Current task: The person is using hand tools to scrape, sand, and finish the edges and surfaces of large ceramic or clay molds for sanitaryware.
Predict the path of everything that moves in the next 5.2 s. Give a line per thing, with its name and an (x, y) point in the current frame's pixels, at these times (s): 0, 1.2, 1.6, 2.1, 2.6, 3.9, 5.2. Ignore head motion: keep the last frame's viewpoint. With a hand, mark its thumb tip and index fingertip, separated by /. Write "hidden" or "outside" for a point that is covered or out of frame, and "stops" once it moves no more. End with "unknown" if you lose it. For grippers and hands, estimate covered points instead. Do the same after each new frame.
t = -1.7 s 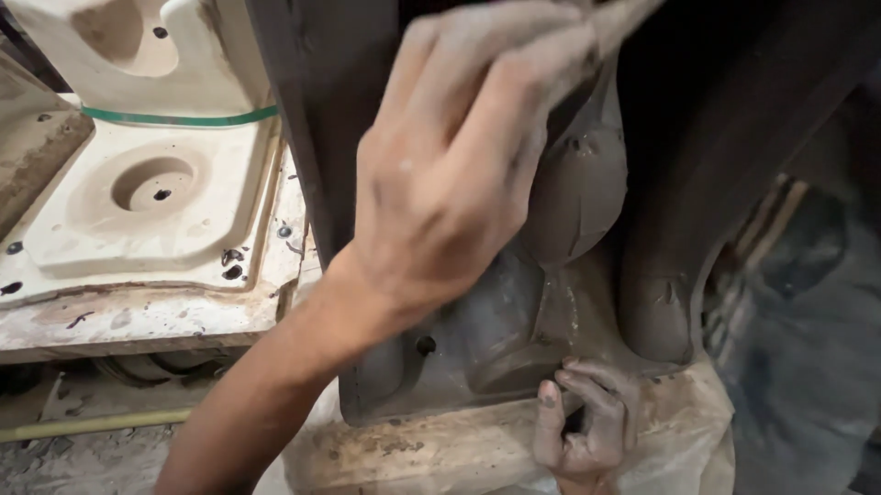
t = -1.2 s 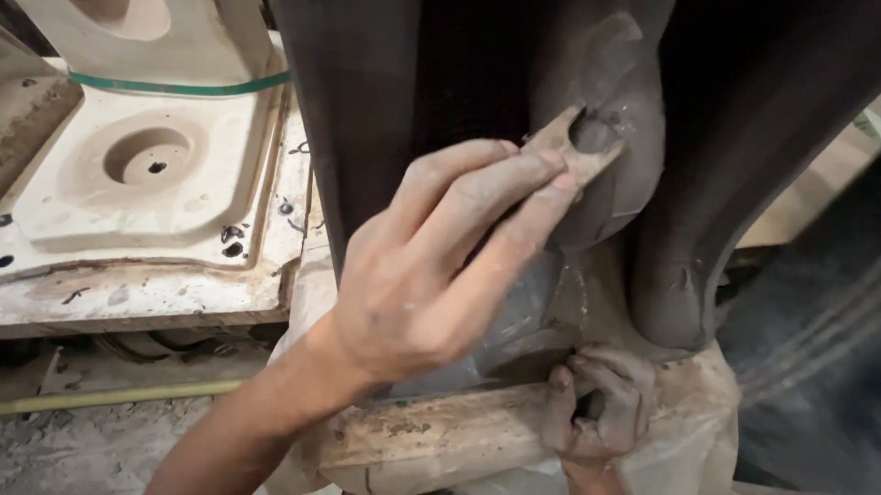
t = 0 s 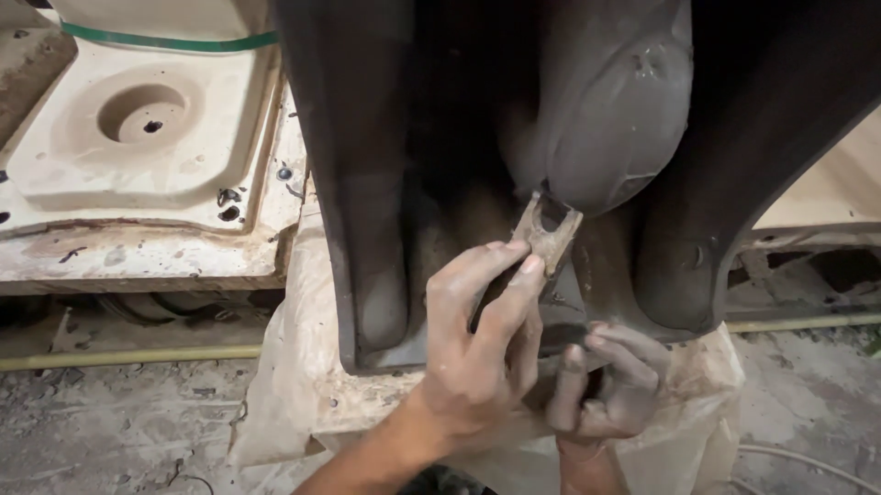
notched wooden scraping tool: (542, 245) (511, 314) (494, 354) (635, 386) (635, 317) (684, 331) (646, 294)
left hand: (529, 291)/(536, 260) (483, 358)/(506, 320) (460, 397)/(482, 368) (546, 487)/(549, 440) (511, 455)/(512, 427) (517, 449)/(516, 415) (501, 452)/(497, 420)
right hand: (577, 345)/(599, 340) (596, 348)/(618, 340) (609, 364)/(630, 360) (634, 402)/(635, 370) (638, 319)/(634, 292) (677, 365)/(679, 311) (645, 331)/(641, 274)

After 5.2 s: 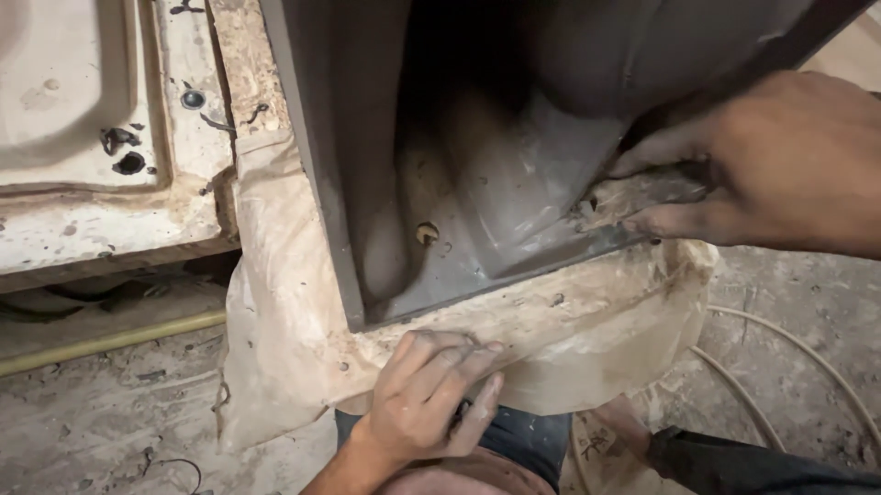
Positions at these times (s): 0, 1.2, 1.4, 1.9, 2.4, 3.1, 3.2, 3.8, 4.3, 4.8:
notched wooden scraping tool: (647, 197) (562, 389) (530, 382) (487, 361) (433, 431) (385, 449) (380, 451) (399, 451) (425, 458) (430, 444)
left hand: (492, 376)/(491, 348) (508, 408)/(520, 343) (470, 385)/(503, 360) (454, 372)/(457, 353) (382, 420)/(393, 385) (325, 425)/(361, 400) (323, 427)/(359, 403) (346, 437)/(372, 404) (382, 461)/(401, 419) (388, 449)/(406, 409)
right hand: (646, 238)/(638, 173) (557, 422)/(551, 366) (597, 343)/(591, 292) (583, 272)/(600, 246) (518, 367)/(513, 354) (441, 254)/(456, 193) (428, 244)/(453, 191) (414, 219)/(414, 173) (582, 342)/(576, 310) (630, 311)/(645, 282)

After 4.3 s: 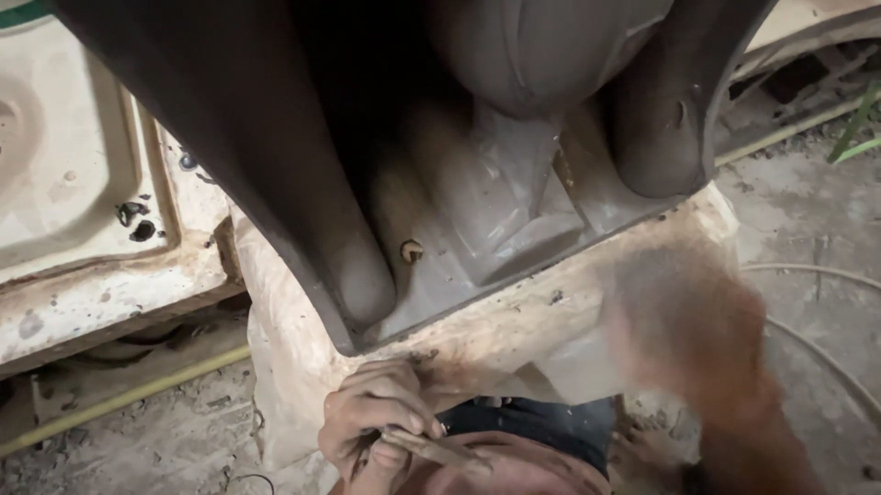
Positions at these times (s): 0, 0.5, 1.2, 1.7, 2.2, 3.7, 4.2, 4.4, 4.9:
notched wooden scraping tool: (434, 450) (436, 436) outside (370, 490) (415, 453) (425, 447) (423, 450) (436, 456) (425, 456)
left hand: (388, 456)/(410, 417) (392, 444)/(413, 407) outside/(278, 490) (344, 479)/(349, 458) (390, 450)/(392, 427) (390, 439)/(384, 426) (392, 441)/(387, 430) (393, 450)/(388, 439) (378, 450)/(379, 438)
right hand: (584, 312)/(569, 281) (650, 273)/(660, 239) (477, 374)/(505, 303) (461, 390)/(447, 359) (607, 292)/(613, 267) (610, 210)/(615, 187) (603, 242)/(598, 226) (682, 237)/(678, 233) (674, 240)/(681, 211)

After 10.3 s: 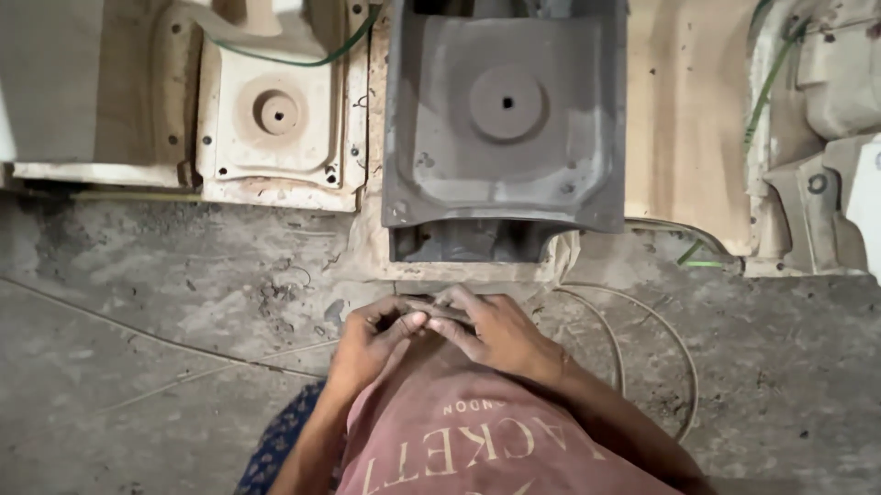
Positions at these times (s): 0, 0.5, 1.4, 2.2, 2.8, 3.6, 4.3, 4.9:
notched wooden scraping tool: (435, 309) (447, 302) (511, 322) hidden hidden hidden (704, 449) (549, 423)
left hand: (420, 320)/(425, 310) (410, 291)/(417, 284) (407, 164)/(412, 142) outside outside outside (713, 451)/(704, 441) (542, 393)/(539, 390)
right hand: (436, 323)/(442, 297) (458, 315)/(464, 293) (492, 329)/(499, 315) (608, 396)/(607, 365) (672, 439)/(685, 436) unknown

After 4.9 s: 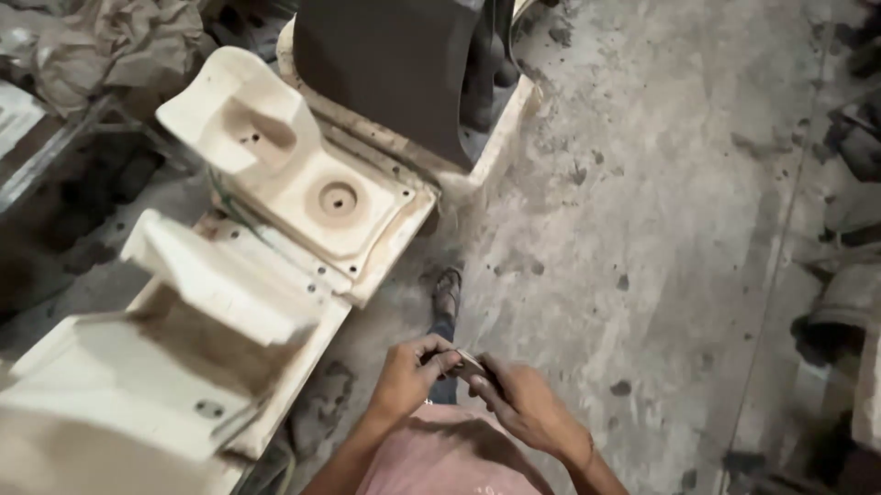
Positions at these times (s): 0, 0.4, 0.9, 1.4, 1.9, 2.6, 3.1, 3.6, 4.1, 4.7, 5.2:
notched wooden scraping tool: (469, 364) (481, 358) (537, 289) (521, 256) (483, 284) (479, 273) (483, 272) (486, 272) (486, 269) (489, 246) (504, 212)
left hand: (454, 354)/(455, 356) (472, 344)/(470, 341) (521, 281)/(514, 281) (505, 259)/(492, 256) (494, 268)/(481, 261) (465, 270)/(454, 260) (465, 267)/(454, 259) (464, 267)/(454, 258) (463, 267)/(453, 258) (463, 268)/(453, 256) (467, 263)/(456, 251)
right hand: (472, 376)/(474, 371) (481, 367)/(480, 361) (543, 290)/(540, 289) (527, 263)/(519, 264) (476, 278)/(477, 282) (475, 269)/(473, 270) (480, 268)/(477, 270) (483, 268)/(482, 269) (485, 265)/(483, 266) (490, 239)/(485, 241) (506, 205)/(501, 209)

